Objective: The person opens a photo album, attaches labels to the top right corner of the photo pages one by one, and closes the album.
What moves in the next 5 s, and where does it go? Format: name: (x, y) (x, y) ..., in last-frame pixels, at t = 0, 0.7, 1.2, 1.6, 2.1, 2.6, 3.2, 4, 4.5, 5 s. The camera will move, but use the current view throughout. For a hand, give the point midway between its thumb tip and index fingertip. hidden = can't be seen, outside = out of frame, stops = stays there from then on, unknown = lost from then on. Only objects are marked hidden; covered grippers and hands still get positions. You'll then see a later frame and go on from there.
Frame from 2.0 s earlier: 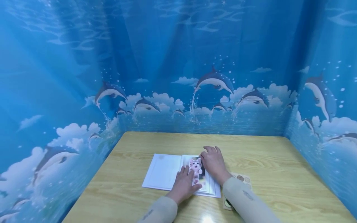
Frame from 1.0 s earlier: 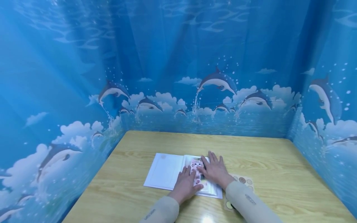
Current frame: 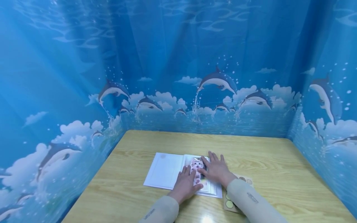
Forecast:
left hand: (198, 178) (198, 178) (198, 178) (199, 178) (199, 179) (198, 177) (197, 180) (181, 168) (166, 167) (156, 173)

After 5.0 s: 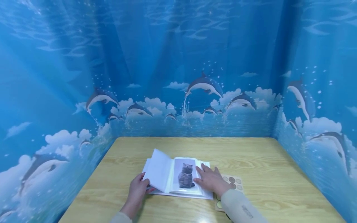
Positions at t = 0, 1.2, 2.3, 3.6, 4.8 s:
sheet of round gold labels: (230, 193) (230, 193) (231, 196) (229, 181) (205, 184)
round gold label: hidden hidden hidden (219, 170) (201, 165)
left hand: (147, 179) (169, 172) (184, 181) (185, 181) (200, 172)

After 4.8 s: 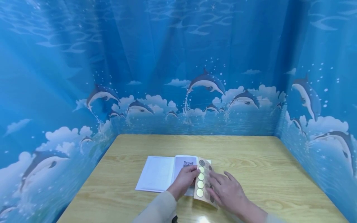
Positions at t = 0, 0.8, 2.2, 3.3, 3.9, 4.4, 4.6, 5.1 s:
sheet of round gold labels: (206, 182) (212, 190) (216, 193) (228, 199) stops
round gold label: (202, 163) (205, 167) (223, 157) (211, 157) (199, 157) (197, 157) (194, 158) hidden
left hand: (201, 170) (205, 171) (210, 178) (187, 178) stops
right hand: (206, 184) (205, 167) (222, 157) (211, 157) (200, 157) (198, 156) (195, 156) (192, 164)

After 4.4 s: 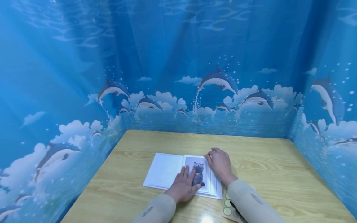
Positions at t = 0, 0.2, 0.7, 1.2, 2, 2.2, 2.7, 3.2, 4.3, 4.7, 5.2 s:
right hand: (206, 156) (204, 156) (200, 163) (200, 164) (199, 167) (197, 166) (198, 165) (199, 165) (211, 166) (213, 166) (209, 167)

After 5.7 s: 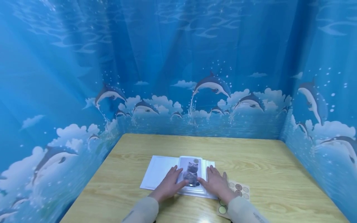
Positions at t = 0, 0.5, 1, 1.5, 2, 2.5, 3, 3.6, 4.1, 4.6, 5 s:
left hand: (184, 175) (172, 171) (156, 169) (150, 172) (152, 178) (156, 185) (154, 183) (155, 181) (157, 181) (154, 176) (150, 172)

